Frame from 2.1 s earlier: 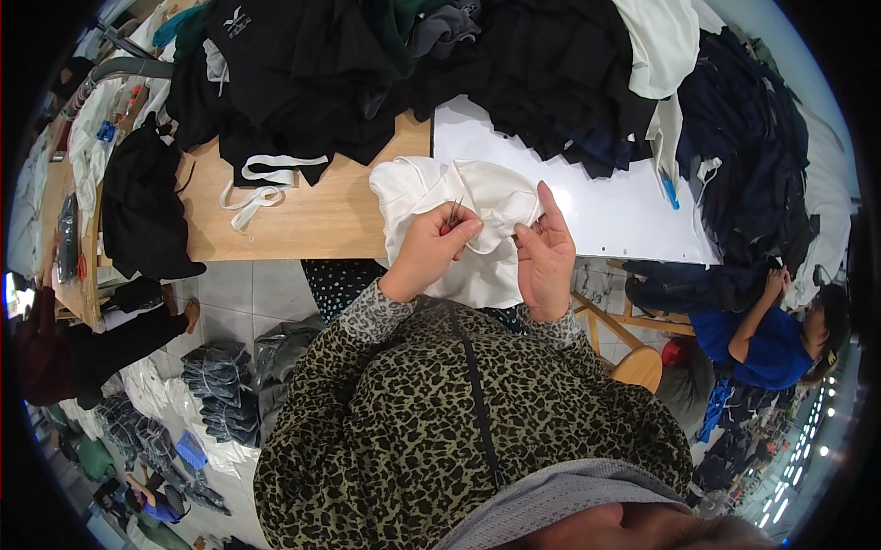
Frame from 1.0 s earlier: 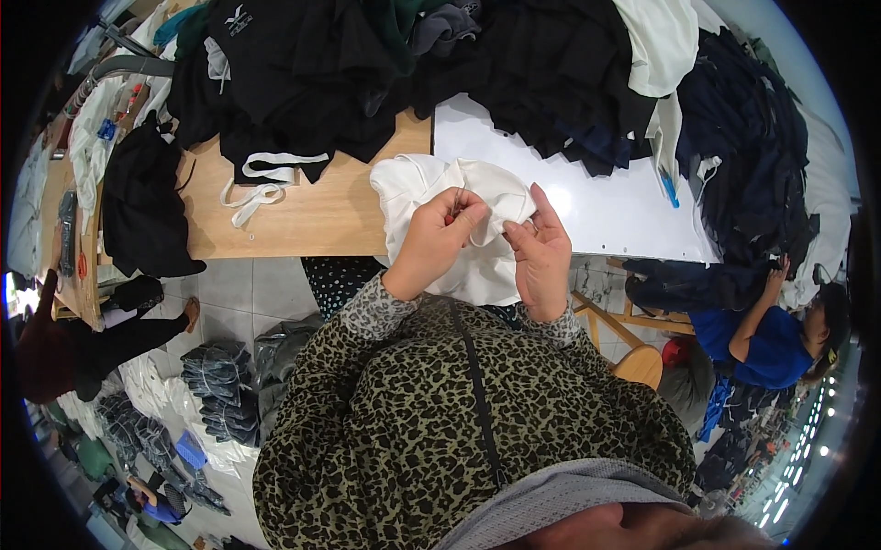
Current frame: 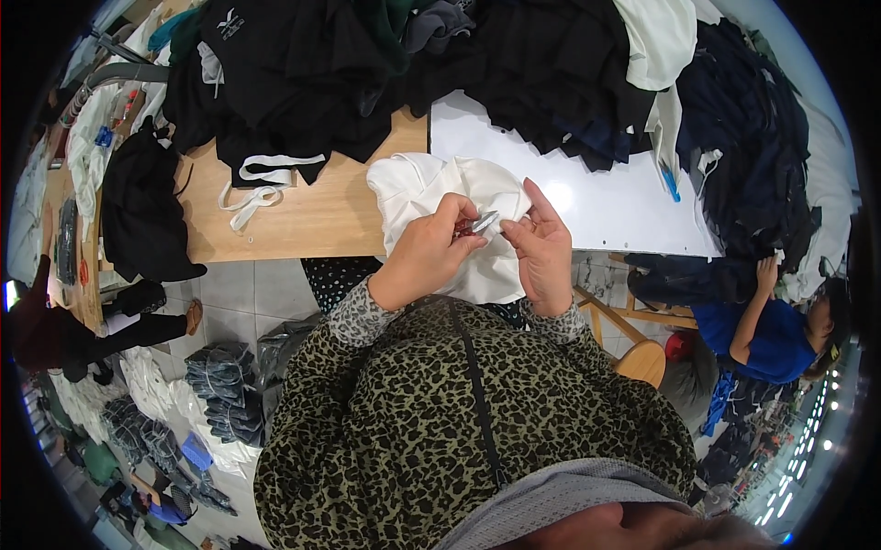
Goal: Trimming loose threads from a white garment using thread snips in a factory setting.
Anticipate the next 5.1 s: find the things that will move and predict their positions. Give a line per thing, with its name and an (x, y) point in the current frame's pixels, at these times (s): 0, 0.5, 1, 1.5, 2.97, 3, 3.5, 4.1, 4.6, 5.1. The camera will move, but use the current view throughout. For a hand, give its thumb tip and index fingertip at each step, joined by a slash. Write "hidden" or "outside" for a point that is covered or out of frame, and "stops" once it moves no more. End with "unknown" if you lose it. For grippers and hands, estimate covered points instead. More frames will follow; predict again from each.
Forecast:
thread snips: (478, 224) (465, 214) (435, 191) (484, 218) (459, 209) (455, 212) (478, 219) (435, 191) (460, 226) (441, 205)
left hand: (483, 239)/(468, 214) (480, 233)/(466, 203) (462, 200)/(462, 202) (496, 223)/(494, 210) (485, 227)/(474, 196) (486, 224)/(474, 192) (504, 220)/(501, 207) (465, 191)/(462, 194) (480, 228)/(479, 212) (470, 202)/(471, 212)
right hand: (507, 223)/(524, 182) (509, 225)/(526, 182) (518, 224)/(545, 173) (508, 228)/(513, 190) (512, 219)/(520, 179) (513, 218)/(523, 178) (519, 220)/(535, 180) (518, 220)/(526, 181) (502, 227)/(512, 192) (538, 201)/(516, 205)

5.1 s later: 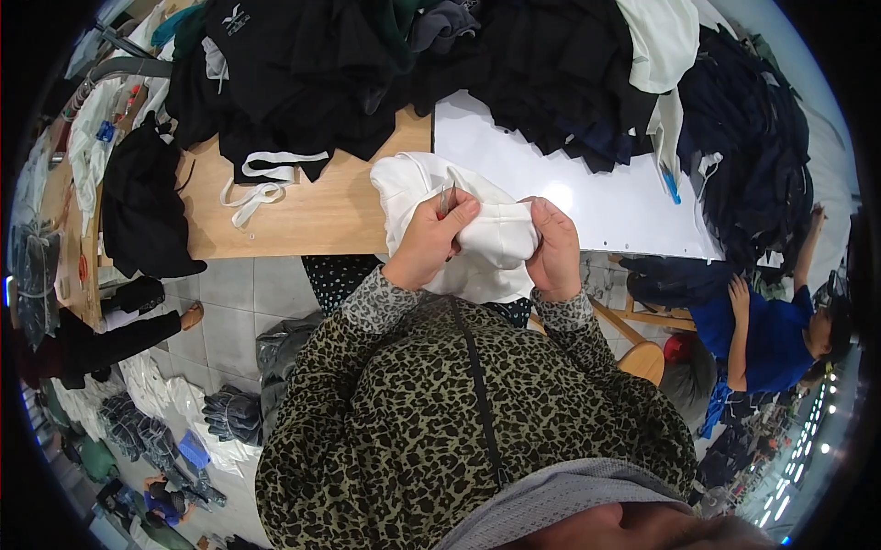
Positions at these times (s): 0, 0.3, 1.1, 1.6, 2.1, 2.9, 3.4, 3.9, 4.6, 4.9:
thread snips: (446, 203) (442, 203) (440, 209) (457, 222) (459, 211) (455, 211) (458, 214) (460, 215) (460, 214) (458, 227)
left hand: (475, 201)/(475, 211) (471, 200)/(473, 211) (472, 205)/(465, 198) (486, 218)/(484, 215) (487, 215)/(484, 214) (487, 221)/(486, 215) stops
right hand: (541, 200)/(520, 205) (537, 204)/(521, 207) (507, 218)/(498, 196) (508, 221)/(501, 199) (513, 222)/(505, 202) (508, 223)/(507, 198) (508, 223)/(509, 199) (510, 226)/(512, 201) stops

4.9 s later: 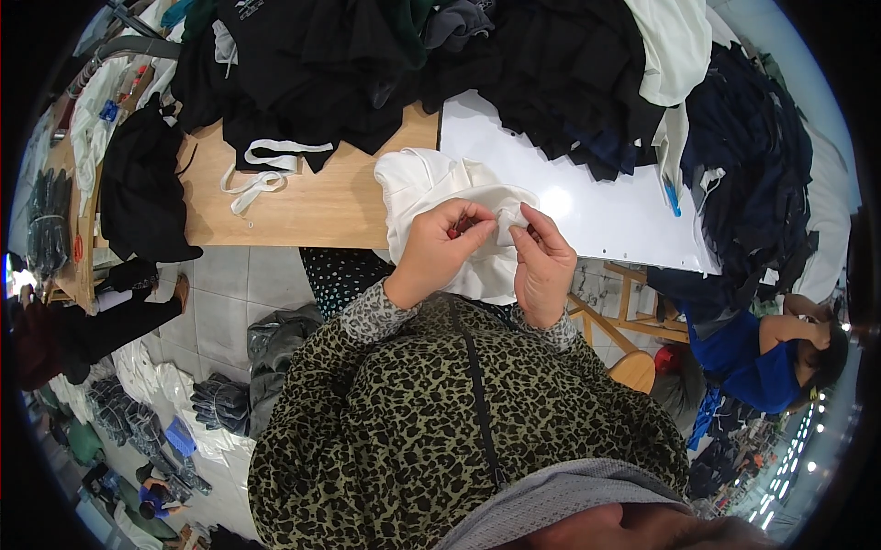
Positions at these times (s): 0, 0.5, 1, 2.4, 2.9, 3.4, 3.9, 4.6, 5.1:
white garment: (458, 220) (458, 219) (458, 220) (464, 223) (465, 223) (465, 225) (454, 224) (476, 213) (475, 216)
thread snips: (461, 227) (480, 223) (469, 206) (448, 210) (443, 195) (448, 197) (467, 221) (445, 248) (441, 250)
left hand: (491, 228)/(490, 218) (495, 226)/(488, 218) (497, 206)/(493, 215) (479, 238)/(481, 211) (476, 221)/(473, 189) (479, 225)/(479, 193) (487, 260)/(496, 237) (454, 239)/(469, 235) (451, 241)/(461, 236)
right hand: (513, 232)/(521, 204) (504, 235)/(514, 203) (508, 234)/(515, 199) (532, 218)/(522, 189) (530, 218)/(529, 187) (527, 217)/(534, 186) (522, 259)/(505, 230) (540, 216)/(551, 182) (539, 218)/(556, 187)

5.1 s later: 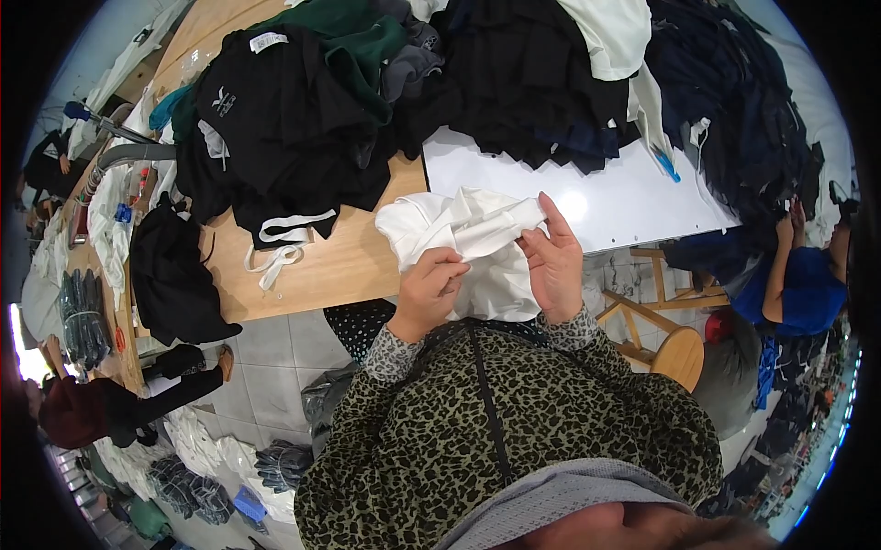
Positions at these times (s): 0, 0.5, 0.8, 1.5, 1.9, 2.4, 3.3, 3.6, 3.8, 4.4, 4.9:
white garment: (471, 245) (469, 243) (467, 244) (457, 253) (479, 231) (537, 116) (447, 180) (442, 184) (443, 184) (443, 194) (454, 201)
thread snips: (449, 283) (436, 289) (429, 290) (392, 301) (360, 271) (301, 211) (371, 207) (356, 254) (351, 261) (321, 282) (445, 289)
left hand: (456, 273)/(463, 266) (448, 276)/(454, 269) (444, 279)/(445, 270) (414, 295)/(415, 291) (425, 246)/(405, 225) (326, 172)/(312, 165) (377, 214)/(366, 207) (376, 260)/(348, 224) (368, 252)/(365, 242) (335, 257)/(327, 255) (466, 282)/(457, 265)
right hand: (529, 230)/(540, 195) (536, 226)/(550, 189) (527, 227)/(539, 192) (484, 249)/(473, 220) (521, 167)/(514, 167) unknown

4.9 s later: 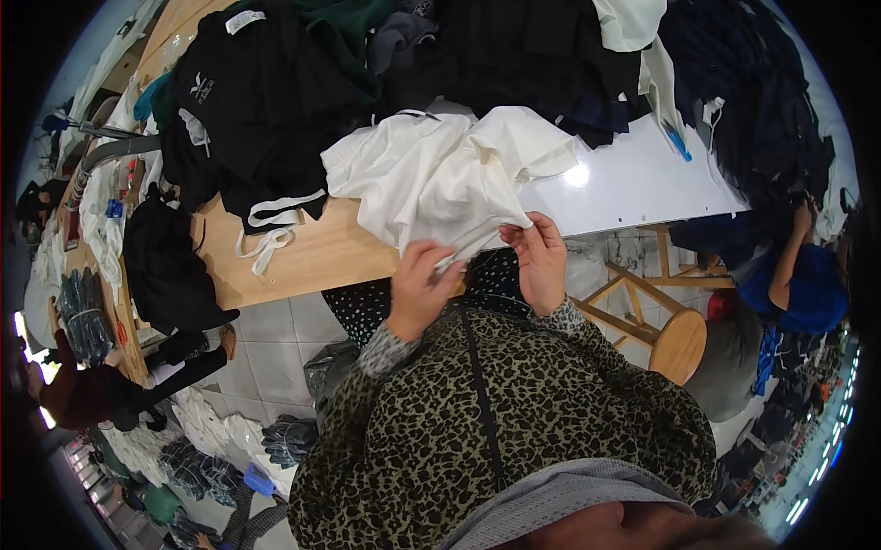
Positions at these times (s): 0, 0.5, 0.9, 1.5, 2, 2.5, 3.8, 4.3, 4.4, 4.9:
thread snips: (438, 274) (468, 246) (427, 240) (421, 236) (438, 225) hidden (503, 221) (501, 219) (501, 219) (457, 214)
left hand: (461, 265)/(451, 248) (488, 235)/(485, 229) (459, 240)/(459, 238) (455, 236)/(454, 237) (472, 227)/(474, 224) (527, 205)/(526, 204) (504, 238)/(495, 215) (497, 231)/(490, 210) (498, 232)/(491, 212) (464, 230)/(450, 203)
right hand: (532, 223)/(524, 212) (520, 221)/(518, 208) (516, 227)/(514, 215) (495, 231)/(491, 224) (516, 218)/(511, 217) (514, 226)/(512, 220) (532, 212)/(526, 204) (531, 213)/(525, 207) (531, 213)/(525, 207) (597, 238)/(590, 237)

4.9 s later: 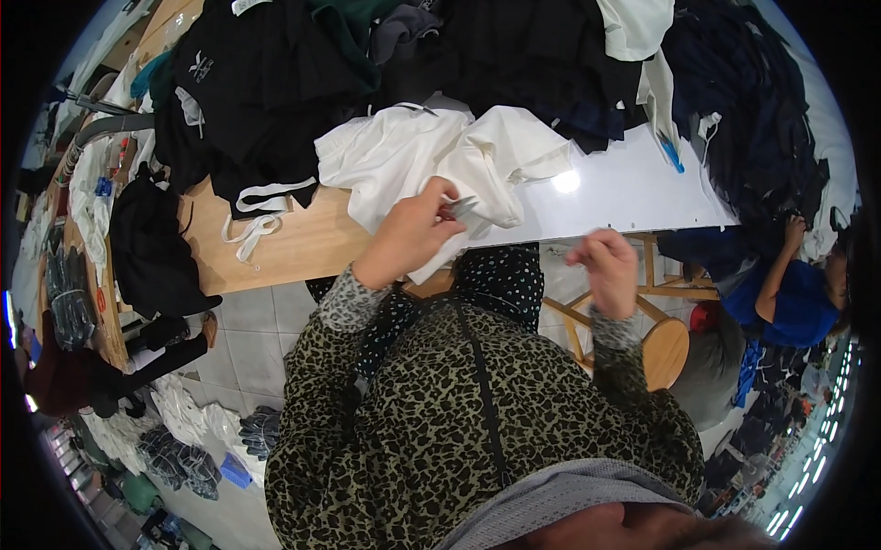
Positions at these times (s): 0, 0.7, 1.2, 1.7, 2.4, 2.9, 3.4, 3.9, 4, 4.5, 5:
white garment: (435, 168) (434, 171) (434, 172) (434, 184) (429, 182) (427, 185) (426, 185) (429, 183) (429, 183) (432, 183) (428, 174)
thread snips: (456, 208) (483, 239) (435, 214) (382, 184) (404, 179) (399, 180) (413, 169) (372, 187) (371, 183) (396, 173) (412, 194)
left hand: (462, 224)/(450, 197) (495, 234)/(487, 228) (455, 207)/(443, 193) (406, 177)/(410, 183) (426, 181)/(430, 190) (422, 188)/(426, 193) (438, 182)/(440, 181) (399, 190)/(404, 192) (398, 184)/(402, 188) (421, 186)/(419, 173) (442, 193)/(430, 176)
right hand: (592, 240)/(585, 239) (558, 256)/(564, 232) (475, 197)/(476, 191) (508, 166)/(497, 175) (476, 193)/(471, 187) (470, 187)/(462, 192) (469, 198)/(461, 199) (504, 182)/(496, 190) (492, 199)/(485, 202) (460, 193)/(438, 202) (487, 163)/(470, 147)

